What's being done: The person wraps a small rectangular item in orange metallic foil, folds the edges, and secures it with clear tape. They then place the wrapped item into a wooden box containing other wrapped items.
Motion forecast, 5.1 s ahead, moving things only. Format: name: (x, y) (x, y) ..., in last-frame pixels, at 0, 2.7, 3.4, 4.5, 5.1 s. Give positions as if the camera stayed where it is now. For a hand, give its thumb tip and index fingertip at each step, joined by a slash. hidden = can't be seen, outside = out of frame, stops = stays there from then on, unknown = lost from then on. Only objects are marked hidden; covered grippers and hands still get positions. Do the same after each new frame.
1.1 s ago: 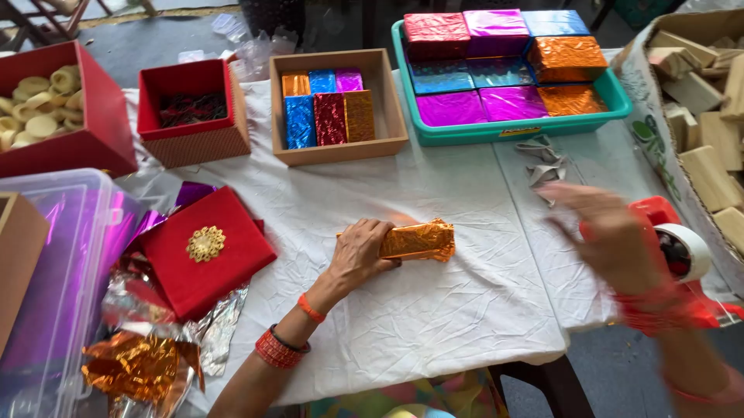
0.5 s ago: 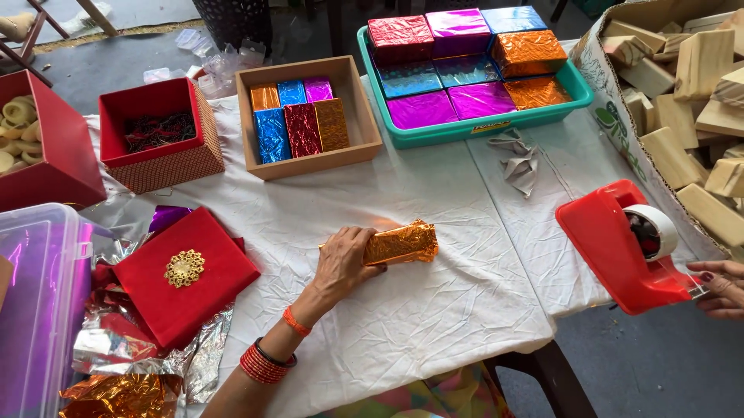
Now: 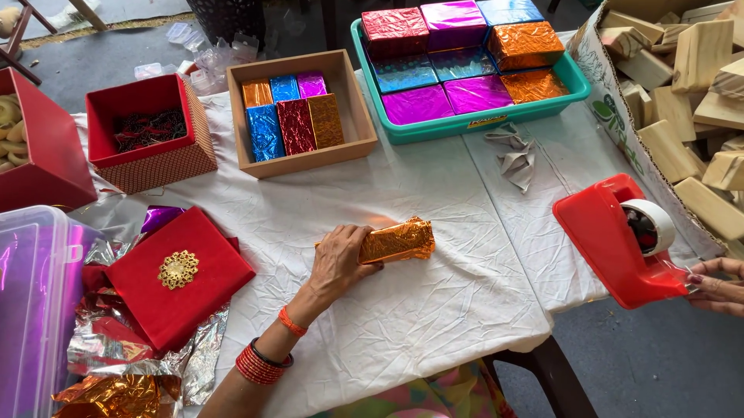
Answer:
left hand: (380, 268)/(371, 233) (380, 270)/(371, 237) (381, 269)/(371, 237) (383, 250)/(379, 236) (388, 257)/(377, 233)
right hand: (695, 273)/(689, 275) (683, 291)/(677, 301) (643, 319)/(635, 315) (414, 251)/(412, 246) (410, 248)/(407, 240)

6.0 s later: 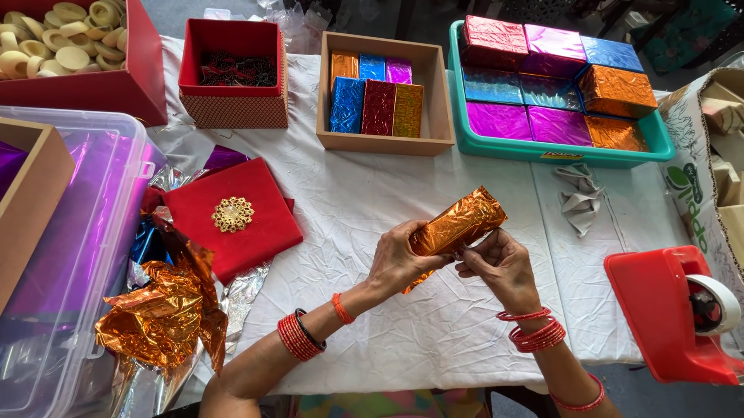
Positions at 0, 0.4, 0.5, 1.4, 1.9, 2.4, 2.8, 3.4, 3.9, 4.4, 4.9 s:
orange foil-wrapped block: (453, 230) (457, 226) (456, 226) (454, 231) (449, 240) (450, 236) (444, 222) (422, 205) (427, 201) (437, 208) (434, 232)
left hand: (451, 261)/(435, 227) (454, 259)/(434, 224) (453, 258)/(435, 222) (452, 258)/(436, 227) (447, 244)/(450, 248) (442, 234)/(449, 249) (437, 225)/(445, 232) (418, 230)/(401, 198) (429, 235)/(404, 196) (410, 211)/(407, 167) (408, 259)/(417, 225)
right hand: (467, 251)/(471, 244) (468, 247)/(472, 233) (466, 247)/(472, 230) (467, 246)/(476, 219) (468, 239)/(474, 230) (433, 288)/(466, 232) (476, 267)/(485, 225) (448, 240)/(431, 227) (428, 214)/(418, 208) (431, 229)/(446, 191) (438, 258)/(439, 225)

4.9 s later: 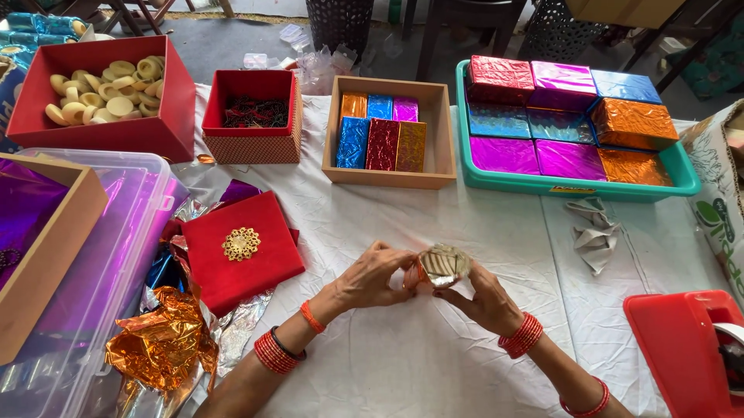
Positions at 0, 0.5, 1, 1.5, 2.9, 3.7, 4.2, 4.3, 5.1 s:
left hand: (410, 295)/(419, 261) (428, 296)/(416, 243) (436, 291)/(415, 243) (415, 267)/(433, 251) (437, 248)/(438, 246) (436, 306)/(417, 269) (433, 297)/(419, 270) (433, 297)/(418, 270) (430, 297)/(414, 264)
right hand: (440, 295)/(440, 262) (435, 298)/(438, 264) (457, 290)/(471, 243) (470, 273)/(450, 250) (431, 292)/(445, 255) (442, 294)/(477, 273) (444, 291)/(458, 273) (445, 291)/(455, 271) (444, 288)/(446, 269)

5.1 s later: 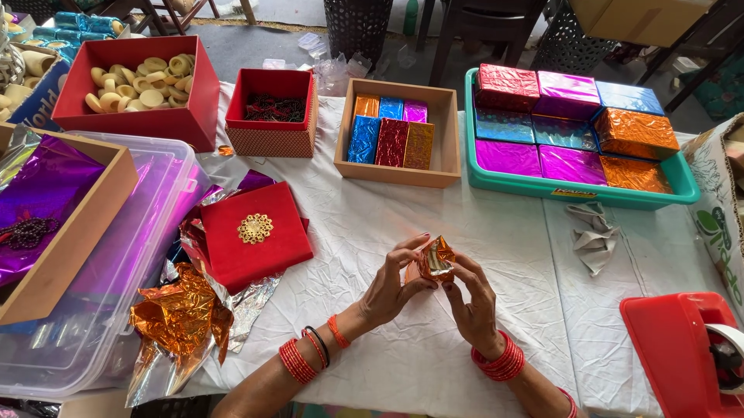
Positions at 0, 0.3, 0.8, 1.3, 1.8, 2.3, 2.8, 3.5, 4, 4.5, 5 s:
left hand: (432, 287)/(418, 254) (433, 287)/(426, 257) (432, 286)/(433, 261) (431, 281)/(423, 259) (430, 283)/(427, 260) (432, 284)/(435, 265) (431, 274)/(432, 265) (434, 264)/(434, 262) (436, 259)/(435, 260) (441, 265)/(440, 256) (434, 257)/(434, 244)
right hand: (446, 280)/(449, 262) (446, 280)/(446, 263) (444, 282)/(451, 260) (444, 283)/(453, 265) (441, 284)/(446, 269) (444, 283)/(446, 271) (446, 276)/(447, 265) (451, 268)/(449, 263) (451, 266)/(461, 246) (453, 264)/(461, 245) (451, 265)/(454, 244)

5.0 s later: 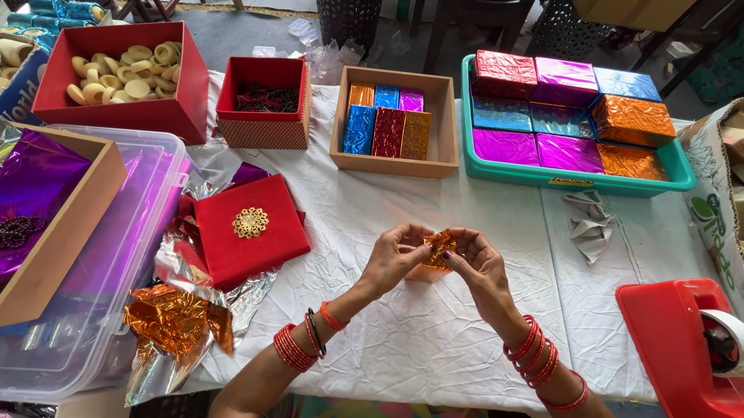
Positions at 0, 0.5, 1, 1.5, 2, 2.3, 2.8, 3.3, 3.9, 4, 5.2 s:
left hand: (431, 248)/(431, 234) (430, 242)/(435, 237) (431, 251)/(432, 238) (432, 245)/(431, 241) (430, 247)/(432, 236) (428, 247)/(434, 239) (434, 263)/(439, 245) (435, 266)/(434, 246) (440, 271)/(433, 248) (439, 270)/(434, 247) (435, 271)/(434, 254)
right hand: (448, 255)/(451, 234) (442, 250)/(444, 218) (446, 248)/(440, 228) (440, 245)/(437, 229) (439, 247)/(439, 227) (442, 248)/(437, 241) (442, 267)/(440, 256) (443, 269)/(449, 248) (444, 266)/(442, 250) (442, 265)/(442, 251) (512, 295)/(516, 280)

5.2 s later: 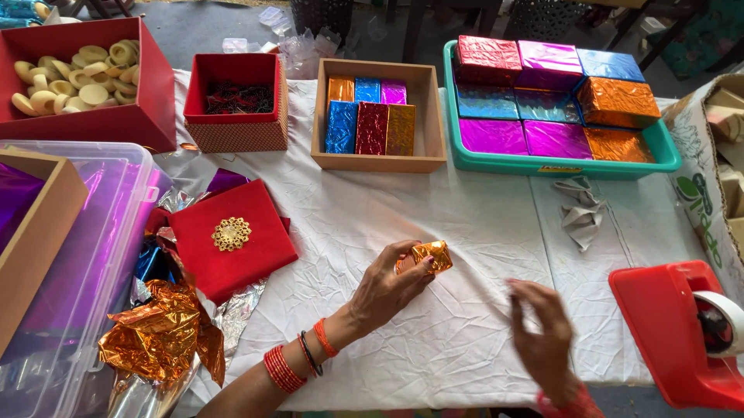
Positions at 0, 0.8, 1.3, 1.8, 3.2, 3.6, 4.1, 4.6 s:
piece of clear tape: hidden hidden hidden hidden (653, 407) (590, 368) (468, 292) (457, 269)
right hand: (510, 299)/(514, 285) outside outside outside (700, 408)/(695, 397) (577, 379)/(568, 375) (480, 291)/(472, 291) (464, 285)/(461, 256)

